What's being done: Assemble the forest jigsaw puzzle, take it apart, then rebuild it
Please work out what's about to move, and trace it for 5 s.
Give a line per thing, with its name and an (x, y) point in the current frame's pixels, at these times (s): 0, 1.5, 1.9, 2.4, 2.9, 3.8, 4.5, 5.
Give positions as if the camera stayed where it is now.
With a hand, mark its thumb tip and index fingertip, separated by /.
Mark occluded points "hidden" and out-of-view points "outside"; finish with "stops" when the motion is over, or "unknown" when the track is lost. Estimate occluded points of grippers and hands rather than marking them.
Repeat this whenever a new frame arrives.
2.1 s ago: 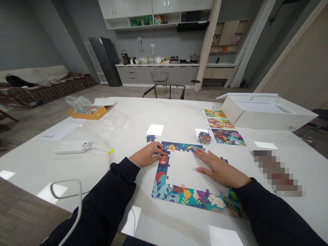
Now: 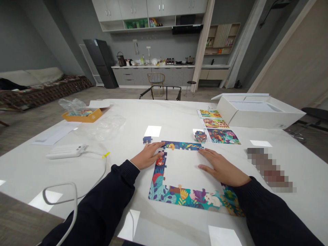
dark blue puzzle piece: (161, 150) (164, 150) (157, 139) (162, 146) (161, 146) (163, 146) stops
left hand: (163, 153)/(166, 144) (164, 156)/(162, 140) (157, 145)/(154, 135) (161, 150)/(162, 142) (160, 150)/(162, 142) (162, 147)/(166, 140) (162, 149)/(165, 146) (162, 150)/(166, 150)
right hand: (199, 165)/(198, 152) (210, 153)/(209, 151) (210, 154)/(209, 152) (210, 154)/(208, 152) (207, 158)/(204, 151) (204, 163)/(202, 152) (204, 162)/(201, 149) (204, 162)/(201, 150)

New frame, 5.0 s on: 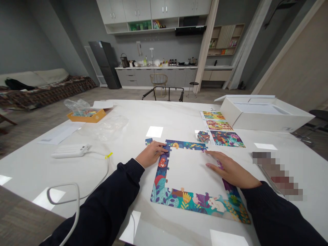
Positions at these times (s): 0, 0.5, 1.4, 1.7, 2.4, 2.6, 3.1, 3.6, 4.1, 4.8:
left hand: (164, 152)/(169, 152) (163, 149)/(170, 148) (167, 147)/(171, 141) (167, 146)/(171, 141) (161, 149)/(167, 146) (163, 149)/(167, 146) (164, 150)/(167, 147) (162, 150)/(166, 146) (163, 152)/(167, 151) (163, 151)/(168, 151)

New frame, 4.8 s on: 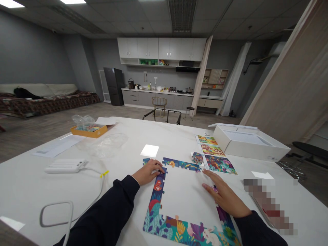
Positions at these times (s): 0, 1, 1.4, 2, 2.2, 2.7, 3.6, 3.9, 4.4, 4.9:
teal and blue puzzle piece: (146, 161) (147, 162) (157, 159) (189, 191) (190, 192) (193, 186) (190, 191) (189, 190) (188, 191) (216, 180)
left hand: (160, 172)/(164, 173) (145, 165)/(145, 158) (153, 164)/(155, 155) (182, 198)/(188, 185) (184, 198)/(188, 185) (183, 196)/(188, 184) (184, 197)/(187, 191) (184, 197)/(185, 193) (184, 197)/(187, 195) (213, 184)/(215, 182)
right hand: (205, 185)/(203, 172) (205, 185)/(202, 172) (205, 185)/(202, 172) (190, 202)/(190, 185) (191, 205)/(190, 188) (194, 195)/(193, 178) (190, 200)/(188, 183) (190, 201)/(189, 182) (219, 178)/(218, 177) (220, 180)/(218, 182)

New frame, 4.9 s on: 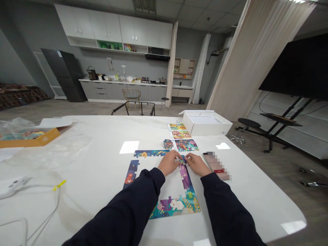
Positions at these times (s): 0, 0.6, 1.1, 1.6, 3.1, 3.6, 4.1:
left hand: (181, 163)/(182, 161) (180, 164)/(181, 162) (180, 167)/(181, 163) (180, 168)/(181, 163) (133, 159)/(135, 153) (133, 159)/(135, 153) (128, 160)/(135, 154)

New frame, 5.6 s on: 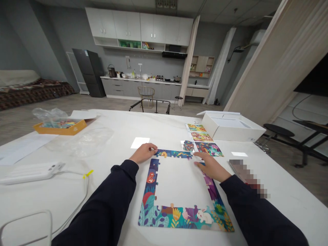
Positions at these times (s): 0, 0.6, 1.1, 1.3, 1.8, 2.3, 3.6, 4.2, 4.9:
strip of joined puzzle edge pieces: (173, 154) (173, 154) (173, 154) (173, 154) (176, 156) (180, 162) (182, 164) (180, 164) (183, 164)
left hand: (156, 151)/(157, 151) (157, 155)/(158, 152) (156, 154)/(158, 151) (157, 155)/(157, 150) (159, 157)/(160, 153) (160, 166)/(164, 162) (160, 167)/(163, 164) (159, 168)/(162, 155) (154, 164)/(159, 157)
right hand: (196, 162)/(192, 155) (190, 159)/(189, 155) (192, 158)/(193, 154) (192, 158)/(195, 154) (195, 160)/(201, 156) (199, 165)/(206, 162) (200, 168)/(204, 165) (196, 167)/(195, 160) (163, 170)/(158, 164)

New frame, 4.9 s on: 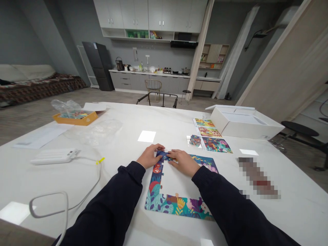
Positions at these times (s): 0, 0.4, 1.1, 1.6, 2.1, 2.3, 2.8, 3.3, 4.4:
strip of joined puzzle edge pieces: (189, 157) (188, 157) (181, 157) (180, 157) (183, 157) (183, 158) (185, 157) (186, 158) (192, 158)
left hand: (160, 156)/(165, 149) (160, 156)/(165, 152) (165, 158)/(167, 155) (165, 158)/(167, 157) (167, 160)/(170, 158) (169, 160)/(174, 158) (169, 161)/(174, 159) (169, 161)/(174, 158) (188, 169)/(198, 165)
right hand: (169, 162)/(165, 157) (168, 160)/(165, 157) (176, 161)/(174, 152) (177, 161)/(173, 157) (176, 162)/(173, 159) (179, 163)/(176, 153) (190, 166)/(188, 153) (199, 166)/(196, 156) (205, 165)/(204, 153)

